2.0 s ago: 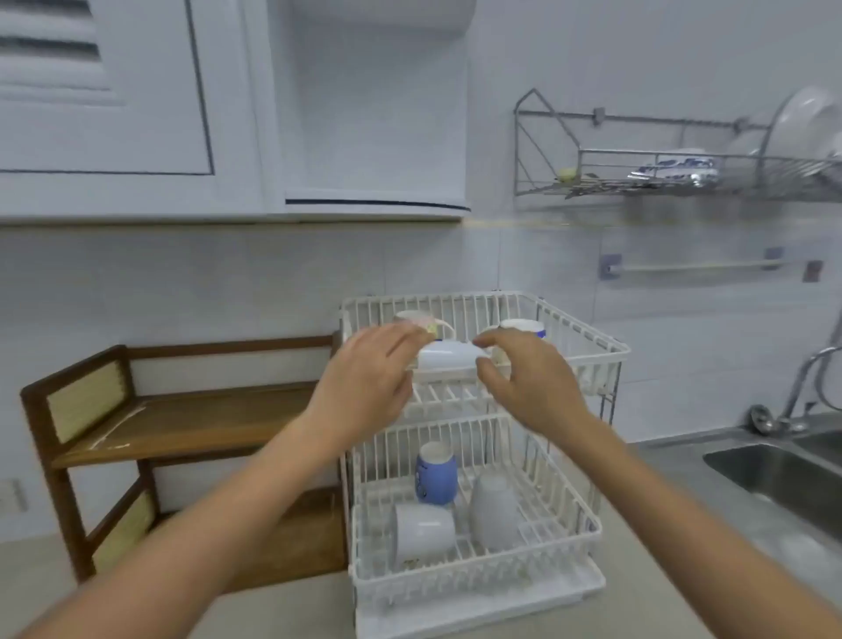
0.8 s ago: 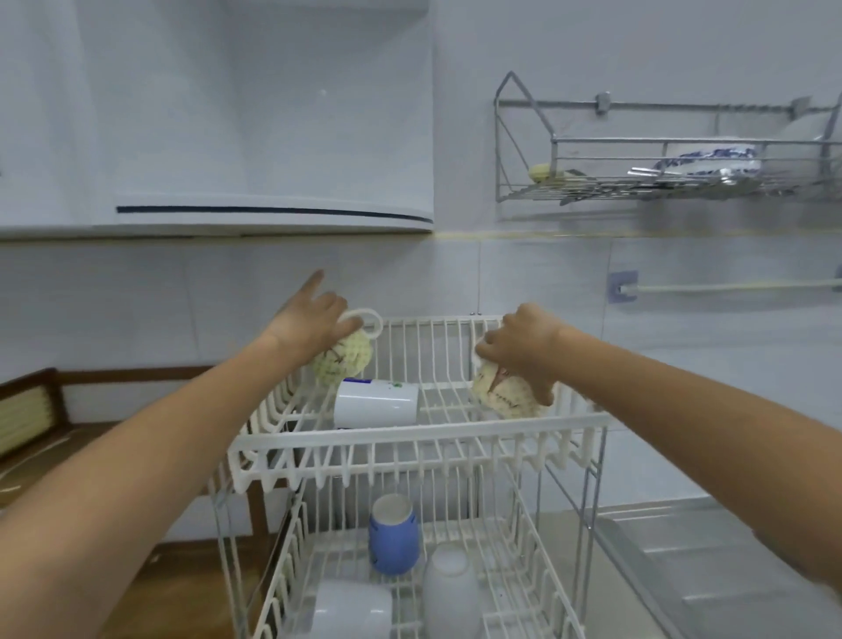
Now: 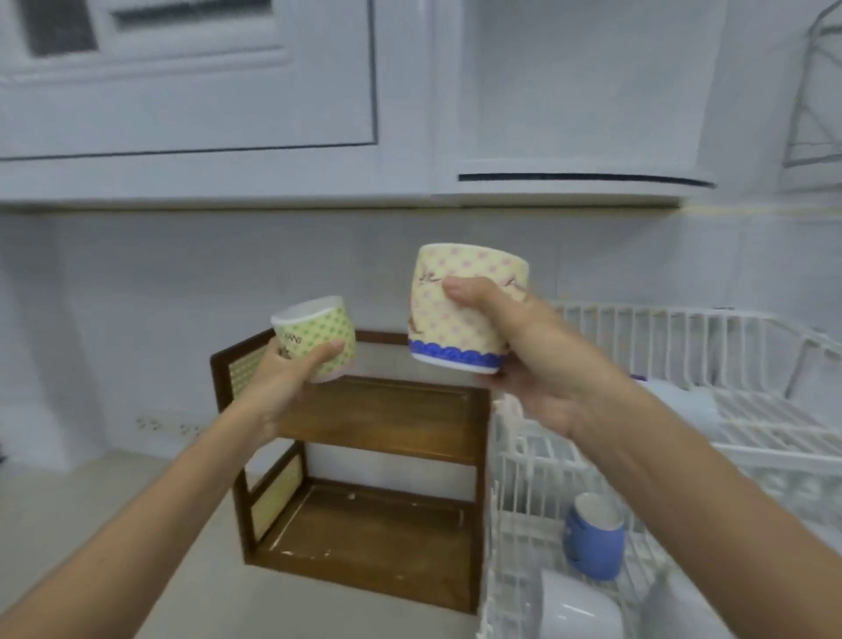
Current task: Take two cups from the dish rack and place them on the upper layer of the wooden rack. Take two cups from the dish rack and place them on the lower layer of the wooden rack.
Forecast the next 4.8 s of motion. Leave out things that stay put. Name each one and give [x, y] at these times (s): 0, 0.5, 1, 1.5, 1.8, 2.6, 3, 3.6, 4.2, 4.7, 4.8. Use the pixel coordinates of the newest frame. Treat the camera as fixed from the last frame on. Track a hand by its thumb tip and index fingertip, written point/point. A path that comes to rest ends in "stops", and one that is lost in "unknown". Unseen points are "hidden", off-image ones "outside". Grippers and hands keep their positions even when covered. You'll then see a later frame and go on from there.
green patterned anchor mug: [316, 339] [293, 384] [303, 377] stops
cream Eiffel Tower mug: [467, 307] [355, 376] [365, 384] stops
white mug with red and blue logo: [679, 406] [679, 406] [679, 406] [679, 406] [679, 406] [683, 353] outside outside [463, 635] [365, 534] [365, 525]
white Jotun mug with handle: [576, 609] [576, 609] [576, 609] [576, 609] [576, 609] [576, 609] [575, 609] [555, 579] [323, 638] [302, 532] [308, 521]
left hand: [342, 346]/[320, 334] [312, 400]/[291, 382] [320, 392]/[300, 381] [336, 355]/[308, 327] [445, 357]/[450, 332] [587, 449]/[560, 385] [629, 624]/[552, 603] [591, 562]/[521, 559] [342, 631]/[319, 565] [316, 538]/[291, 487] [320, 528]/[295, 480]
right hand: [444, 301]/[442, 289] [323, 374]/[380, 357] [337, 390]/[386, 365] [358, 316]/[395, 284] [545, 304]/[553, 297] [641, 364]/[685, 319] outside outside outside/[438, 589] [343, 538]/[379, 505] [345, 530]/[380, 499]

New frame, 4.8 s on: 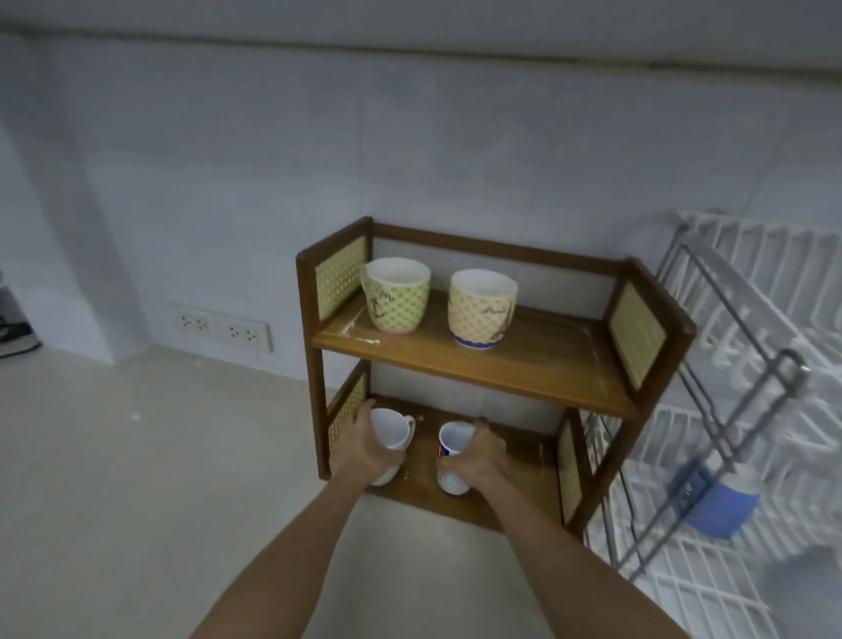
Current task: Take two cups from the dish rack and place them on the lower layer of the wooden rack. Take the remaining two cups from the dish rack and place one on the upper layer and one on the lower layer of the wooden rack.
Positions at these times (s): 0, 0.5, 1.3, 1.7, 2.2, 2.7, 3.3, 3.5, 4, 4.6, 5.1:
white mug with red and blue logo: [455, 457] [444, 442] stops
white Jotun mug with handle: [387, 444] [389, 424] [380, 424] stops
blue cartoon face mug: [716, 495] [716, 495] [716, 495] [716, 495] [707, 486] [792, 535] [502, 612] [443, 523] [465, 463] [509, 460] [520, 458]
tall white handleless Jotun cup: [805, 593] [805, 593] [837, 590] outside [821, 570] outside outside [578, 532] [567, 317] stops
left hand: [408, 456]/[372, 402] [406, 438]/[371, 396] [768, 611]/[782, 597] [733, 504]/[753, 487] [703, 495]/[733, 490] [791, 596]/[760, 493] [501, 600]/[502, 553] [461, 521]/[456, 480] [490, 480]/[457, 431] [532, 472]/[495, 426] [541, 483]/[500, 439]
right hand: [436, 461]/[468, 430] [428, 448]/[453, 428] [836, 634]/[789, 580] outside/[788, 553] outside/[777, 550] outside outside/[665, 617] [577, 572]/[594, 458] [531, 308]/[611, 287] [493, 592]/[513, 549] [487, 620]/[525, 564]

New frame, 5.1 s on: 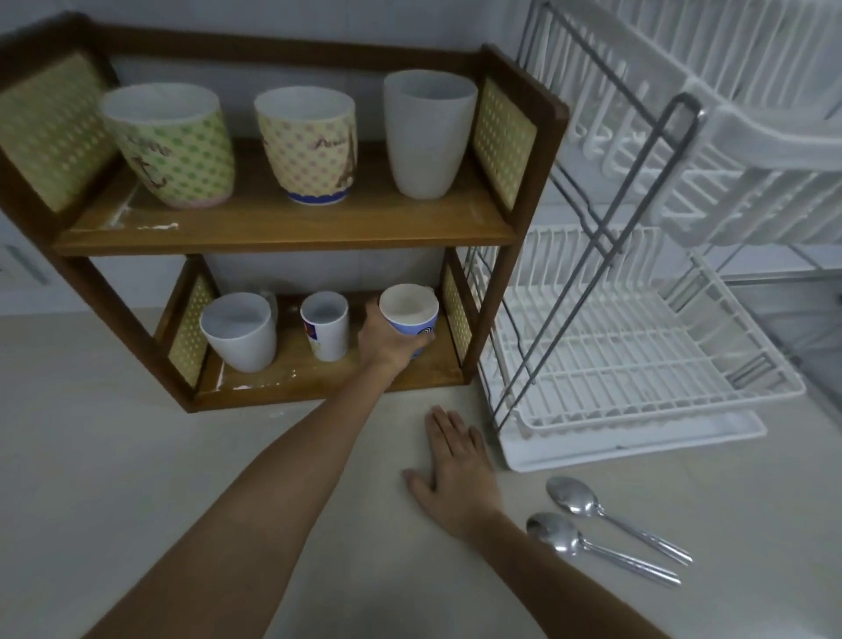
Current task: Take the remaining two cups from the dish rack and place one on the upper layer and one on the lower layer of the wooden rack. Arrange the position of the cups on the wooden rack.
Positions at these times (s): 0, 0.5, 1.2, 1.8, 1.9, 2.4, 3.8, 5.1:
green patterned anchor mug: [174, 145] [174, 145] [185, 159] [180, 150] [178, 148] [166, 137] stops
blue cartoon face mug: [409, 318] [393, 312] [393, 312] [393, 312] [393, 312] [393, 312] [393, 312] [404, 323]
left hand: [433, 335]/[385, 305] [378, 314]/[392, 301] [230, 109]/[210, 73] [194, 147]/[178, 60] [189, 146]/[174, 61] [355, 142]/[322, 64] [247, 347]/[272, 286] [319, 327]/[304, 268]
right hand: [408, 469]/[432, 409] [399, 416]/[393, 388] [265, 143]/[274, 89] [279, 148]/[272, 77] [277, 155]/[263, 77] [378, 118]/[386, 84] [315, 334]/[308, 297] [369, 309]/[405, 271]

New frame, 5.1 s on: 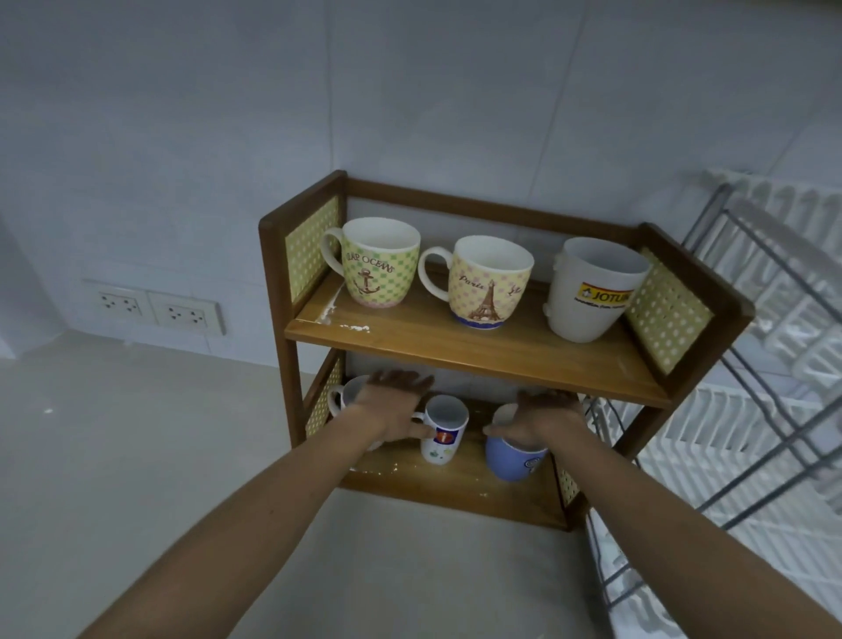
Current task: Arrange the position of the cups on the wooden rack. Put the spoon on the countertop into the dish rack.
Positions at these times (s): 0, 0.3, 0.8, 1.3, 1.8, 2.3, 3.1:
metal spoon: hidden hidden hidden hidden outside outside [761, 535]
metal spoon: hidden hidden hidden hidden outside outside [724, 537]
left hand: [436, 430]/[431, 370] [457, 438]/[460, 393] [451, 439]/[462, 396] [457, 473]/[457, 413] outside outside [729, 543]/[724, 526]
right hand: [483, 423]/[521, 391] [511, 455]/[495, 405] [511, 456]/[499, 399] [506, 490]/[504, 424] outside outside [767, 541]/[765, 547]

